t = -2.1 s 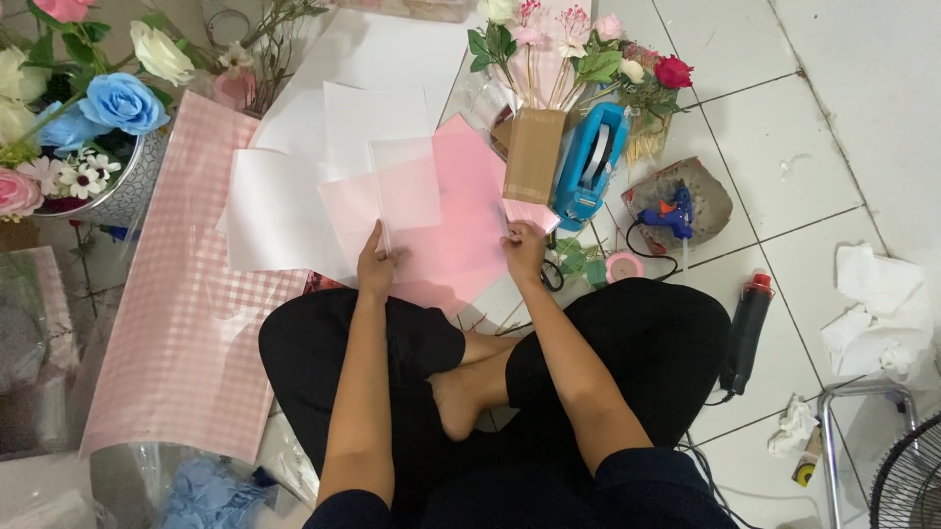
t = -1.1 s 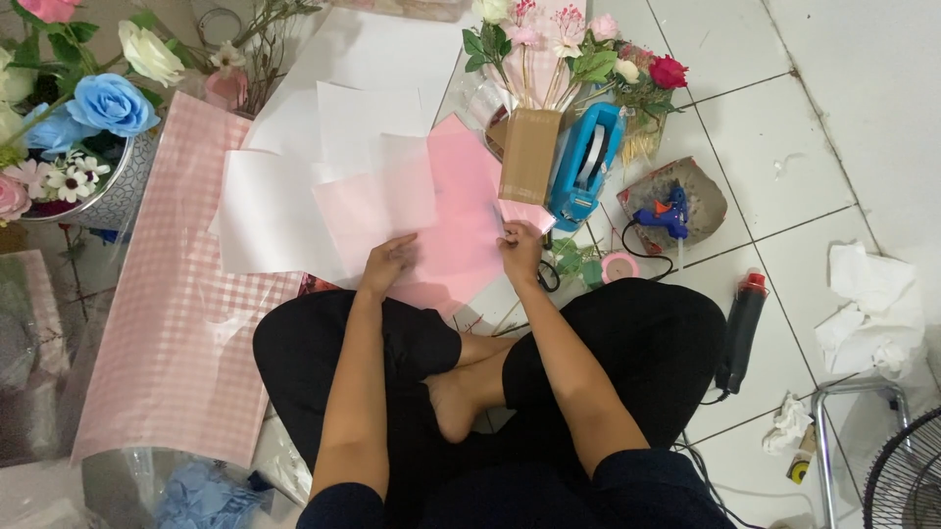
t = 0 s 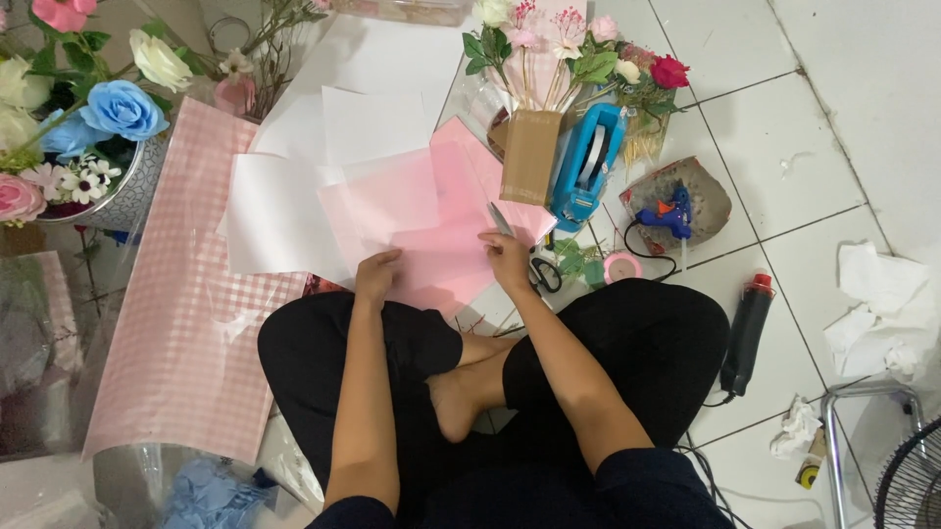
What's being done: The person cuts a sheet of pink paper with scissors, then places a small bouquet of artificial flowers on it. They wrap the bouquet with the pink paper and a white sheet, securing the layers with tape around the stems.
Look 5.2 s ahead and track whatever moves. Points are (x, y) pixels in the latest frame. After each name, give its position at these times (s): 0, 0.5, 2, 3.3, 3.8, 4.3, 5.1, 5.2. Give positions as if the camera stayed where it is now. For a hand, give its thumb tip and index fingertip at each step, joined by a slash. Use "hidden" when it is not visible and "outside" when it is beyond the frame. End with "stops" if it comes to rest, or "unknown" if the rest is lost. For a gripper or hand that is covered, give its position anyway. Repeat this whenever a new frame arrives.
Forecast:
black-handled scissors: (526, 256) (526, 256) (526, 256) (498, 255) (467, 297) (457, 309) (457, 285) (460, 283)
left hand: (393, 270)/(399, 252) (385, 272)/(385, 251) (442, 276)/(415, 233) (444, 285)/(422, 233) (447, 282)/(426, 232) (449, 276)/(425, 233) (459, 280)/(423, 228) (459, 279)/(422, 228)
right hand: (482, 247)/(475, 234) (482, 248)/(473, 239) (476, 248)/(470, 236) (509, 279)/(526, 265) (486, 308)/(483, 321) (485, 296)/(469, 347) (467, 285)/(472, 323) (469, 284)/(474, 320)

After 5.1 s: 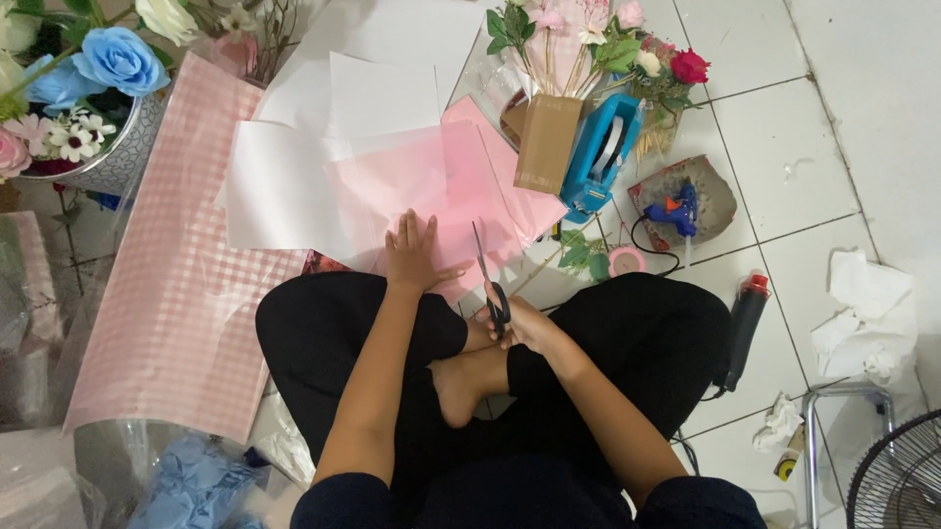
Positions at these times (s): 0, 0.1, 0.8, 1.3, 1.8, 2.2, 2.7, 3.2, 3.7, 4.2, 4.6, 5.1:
black-handled scissors: (488, 285) (492, 284) (491, 284) (492, 283) (488, 276) (491, 276) (489, 273) (485, 263) (486, 261) (485, 260) stops
left hand: (468, 273)/(433, 217) (468, 272)/(432, 216) (467, 272)/(431, 215) (467, 274)/(430, 215) (469, 274)/(432, 215) (469, 272)/(431, 215) (469, 274)/(431, 214) (466, 276)/(430, 214) (465, 278)/(432, 214) (465, 257)/(429, 211) (439, 246)/(421, 217) (438, 246)/(420, 218)
right hand: (481, 280)/(481, 317) (483, 279)/(483, 315) (483, 286)/(488, 315) (482, 290)/(490, 316) (478, 280)/(487, 307) (480, 278)/(488, 306) (479, 275)/(487, 303) (476, 267)/(483, 294) (477, 265)/(484, 291) (475, 264)/(481, 290) stops

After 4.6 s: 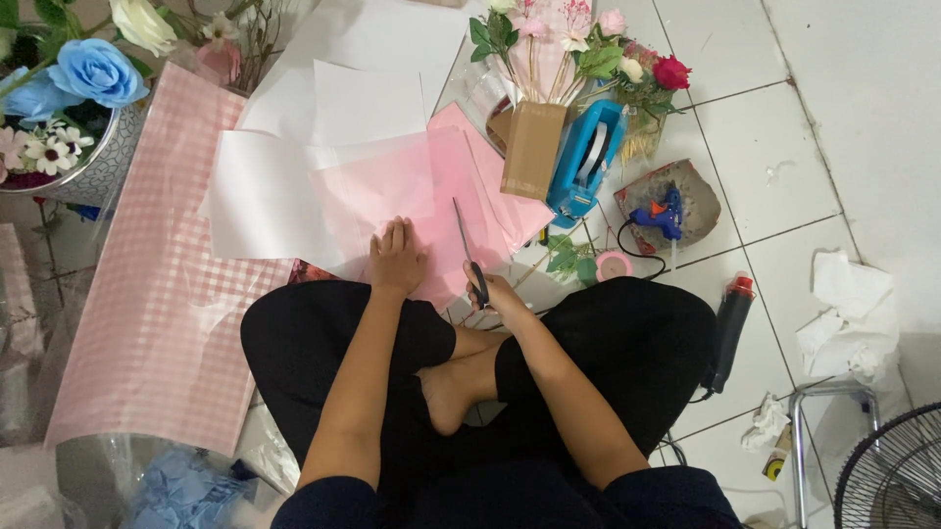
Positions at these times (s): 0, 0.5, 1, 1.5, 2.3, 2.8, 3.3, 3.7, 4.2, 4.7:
black-handled scissors: (469, 260) (468, 256) (469, 258) (467, 248) (466, 246) (466, 245) (466, 239) stops
right hand: (461, 263)/(467, 289) (459, 260)/(466, 286) (460, 262)/(469, 287) (456, 252)/(467, 277) (456, 249)/(465, 275) (455, 248)/(464, 273) (454, 242)/(463, 269) stops

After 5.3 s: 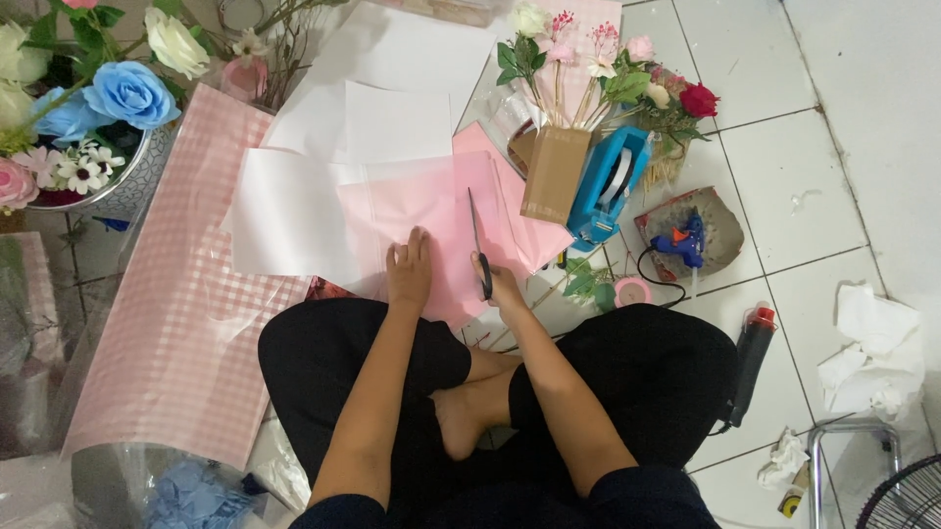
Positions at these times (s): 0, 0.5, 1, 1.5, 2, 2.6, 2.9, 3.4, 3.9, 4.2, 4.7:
black-handled scissors: (479, 250) (480, 246) (479, 244) (478, 234) (476, 228) (474, 221) (474, 220) (476, 218) (506, 231) (516, 250) (516, 250)
left hand: (420, 263)/(424, 236) (418, 275)/(427, 237) (418, 274)/(427, 237) (420, 275)/(428, 238) (419, 277)/(428, 238) (420, 272)/(428, 238) (420, 275)/(429, 238) (420, 276)/(429, 238) (419, 277)/(429, 240) (408, 267)/(372, 240) (427, 276)/(417, 265)
right hand: (470, 253)/(478, 281) (470, 249)/(480, 276) (467, 248)/(477, 275) (468, 237)/(479, 266) (466, 230)/(477, 257) (465, 225)/(475, 252) (466, 227)/(475, 252) (466, 224)/(475, 251) (494, 234)/(497, 255) (490, 302)/(499, 269) (462, 327)/(467, 281)

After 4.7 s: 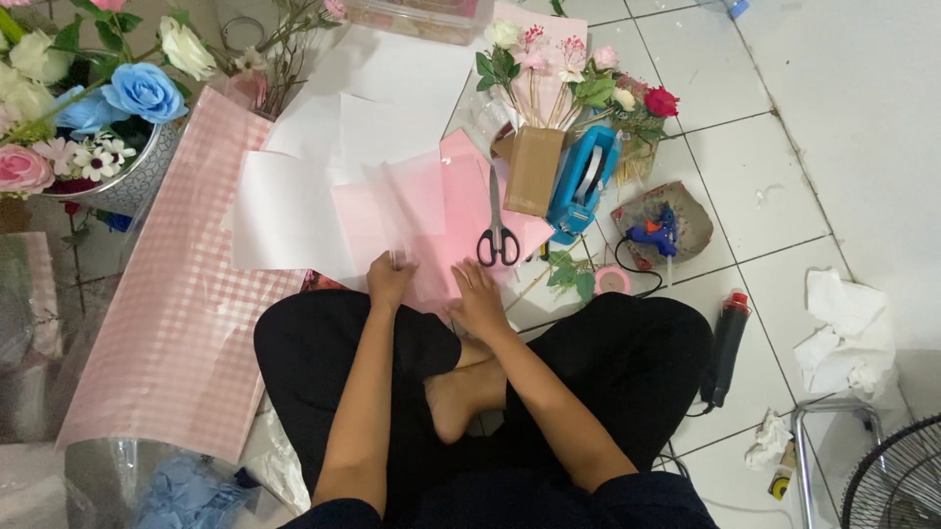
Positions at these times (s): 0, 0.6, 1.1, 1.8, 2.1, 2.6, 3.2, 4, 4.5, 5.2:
translucent pink wrapping sheet: (418, 232) (422, 241) (419, 238) (454, 207) (405, 243) (399, 252) (407, 251) (419, 248) stops
left hand: (414, 265)/(405, 256) (428, 256)/(427, 254) (399, 259)/(392, 248) (378, 260)/(353, 245) (372, 249)/(377, 243) (394, 246)/(361, 249) (414, 260)/(382, 262) (429, 284)/(387, 244) (449, 288)/(437, 242) (451, 291)/(442, 241)
right hand: (448, 311)/(451, 268) (433, 311)/(441, 265) (456, 272)/(453, 269) (468, 276)/(455, 256) (422, 299)/(409, 271) (430, 286)/(419, 271) (424, 289)/(418, 275) (455, 289)/(457, 290) (449, 291)/(460, 292) (462, 288)/(465, 290)

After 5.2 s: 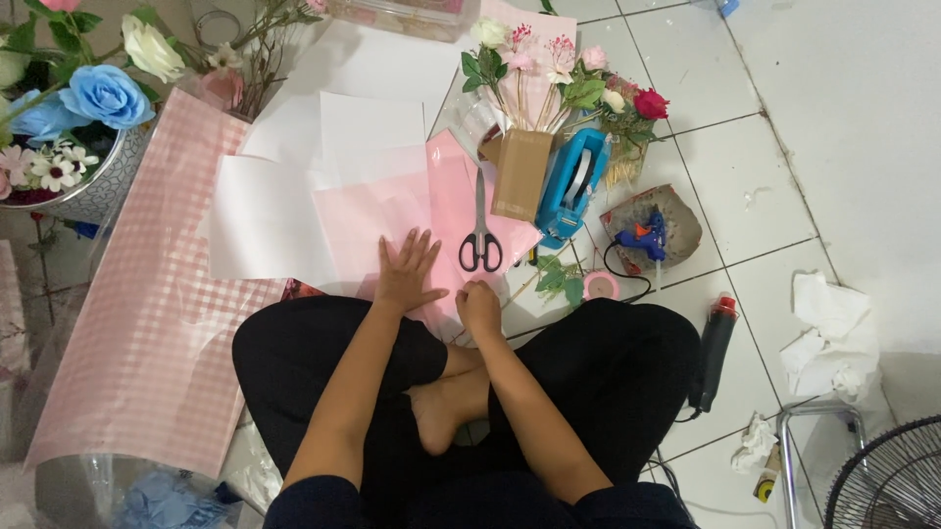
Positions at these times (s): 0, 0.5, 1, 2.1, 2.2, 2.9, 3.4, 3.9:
left hand: (449, 294)/(440, 243) (441, 276)/(440, 246) (429, 281)/(426, 248) (433, 282)/(419, 232) (430, 278)/(417, 232) stops
right hand: (460, 291)/(464, 293) (462, 298)/(459, 270) (456, 302)/(450, 274) (440, 310)/(434, 279) stops

